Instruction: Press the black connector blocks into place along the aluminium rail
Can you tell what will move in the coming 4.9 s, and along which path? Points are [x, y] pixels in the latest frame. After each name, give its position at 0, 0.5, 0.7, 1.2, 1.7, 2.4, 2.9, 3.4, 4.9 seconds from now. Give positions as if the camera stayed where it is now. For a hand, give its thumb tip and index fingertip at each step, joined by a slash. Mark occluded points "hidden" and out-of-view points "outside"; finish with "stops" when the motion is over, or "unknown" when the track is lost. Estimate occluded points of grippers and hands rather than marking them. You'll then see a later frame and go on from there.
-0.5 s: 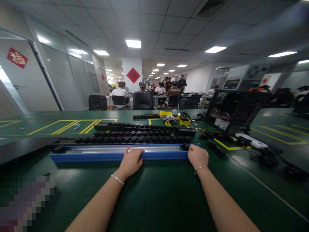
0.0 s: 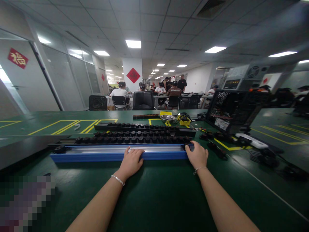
black connector block: [190, 147] [188, 147] [188, 147] [191, 147] [194, 147] [200, 147] [204, 147] [207, 147] hidden
left hand: [142, 159]/[145, 153] [142, 159]/[145, 153] [142, 159]/[145, 153] [142, 159]/[145, 153] [142, 159]/[145, 153] [142, 159]/[145, 153] [142, 159]/[145, 153] [142, 159]/[145, 153] [97, 132]/[92, 128]
right hand: [188, 146]/[190, 144] [185, 147]/[186, 145] [185, 147]/[186, 145] [188, 147]/[189, 144] [190, 146]/[192, 144] [195, 146]/[197, 144] [199, 146]/[202, 145] [203, 146]/[206, 145] [206, 144]/[207, 143]

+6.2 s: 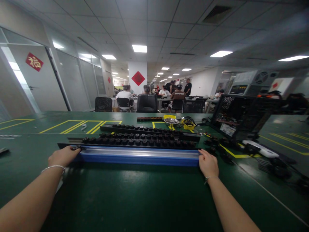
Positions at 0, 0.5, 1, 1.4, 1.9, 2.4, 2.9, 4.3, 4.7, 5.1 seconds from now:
black connector block: [74, 148] [79, 149] [82, 148] [86, 147] [89, 147] [93, 147] [96, 147] [102, 147] stops
left hand: [81, 148]/[74, 149] [85, 148]/[77, 150] [88, 148]/[80, 151] [91, 148]/[84, 150] [93, 148]/[88, 151] [97, 149]/[91, 151] [99, 149]/[93, 152] [104, 149]/[99, 151] unknown

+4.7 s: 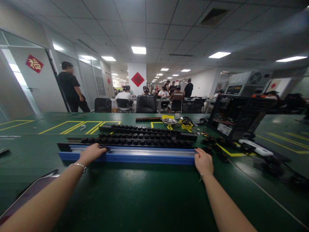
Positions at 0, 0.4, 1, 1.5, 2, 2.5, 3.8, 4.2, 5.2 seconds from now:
black connector block: [101, 147] [102, 147] [105, 149] [107, 150] [107, 150] [109, 150] [112, 150] [113, 149] [116, 150]

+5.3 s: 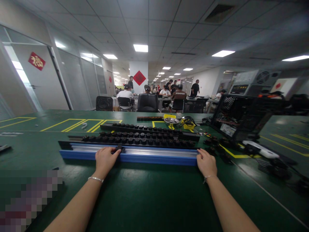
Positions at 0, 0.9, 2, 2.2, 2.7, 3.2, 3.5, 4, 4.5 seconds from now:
black connector block: [117, 149] [118, 149] [121, 149] [122, 149] [124, 149] [126, 149] [127, 149] [129, 149] [131, 149]
left hand: [119, 150]/[116, 151] [119, 150]/[116, 151] [122, 150]/[119, 150] [123, 150]/[120, 150] [123, 151]/[120, 150] [124, 151]/[122, 150] [125, 151]/[123, 150] [126, 152]/[125, 150] [128, 153]/[128, 151]

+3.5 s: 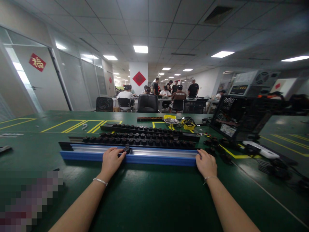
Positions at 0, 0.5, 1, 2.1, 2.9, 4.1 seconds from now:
black connector block: [127, 150] [129, 150] [131, 150] [134, 150] [139, 151] [149, 152]
left hand: [125, 152]/[123, 151] [126, 153]/[125, 151] [129, 154]/[128, 151] [131, 156]/[130, 151] [135, 159]/[135, 151] [146, 163]/[146, 152]
right hand: [199, 155]/[197, 151] [199, 155]/[197, 151] [199, 155]/[197, 151] [199, 155]/[197, 150] [191, 154]/[189, 150] [166, 161]/[168, 152]

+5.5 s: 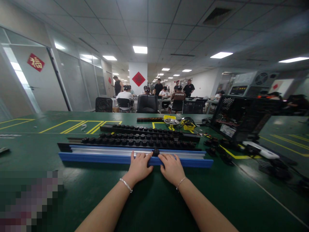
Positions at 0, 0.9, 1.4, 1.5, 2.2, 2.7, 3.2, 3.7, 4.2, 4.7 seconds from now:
black connector block: [156, 152] [158, 153] [160, 153] [160, 153] [164, 153] [169, 153] [172, 153] [175, 153] [178, 154] [181, 154]
right hand: [162, 165]/[158, 156] [165, 164]/[160, 156] [167, 164]/[162, 156] [168, 163]/[162, 156] [172, 162]/[167, 157] [175, 161]/[171, 158] [177, 160]/[174, 158] [181, 159]/[178, 158] [179, 155]/[180, 153] [179, 154]/[179, 150]

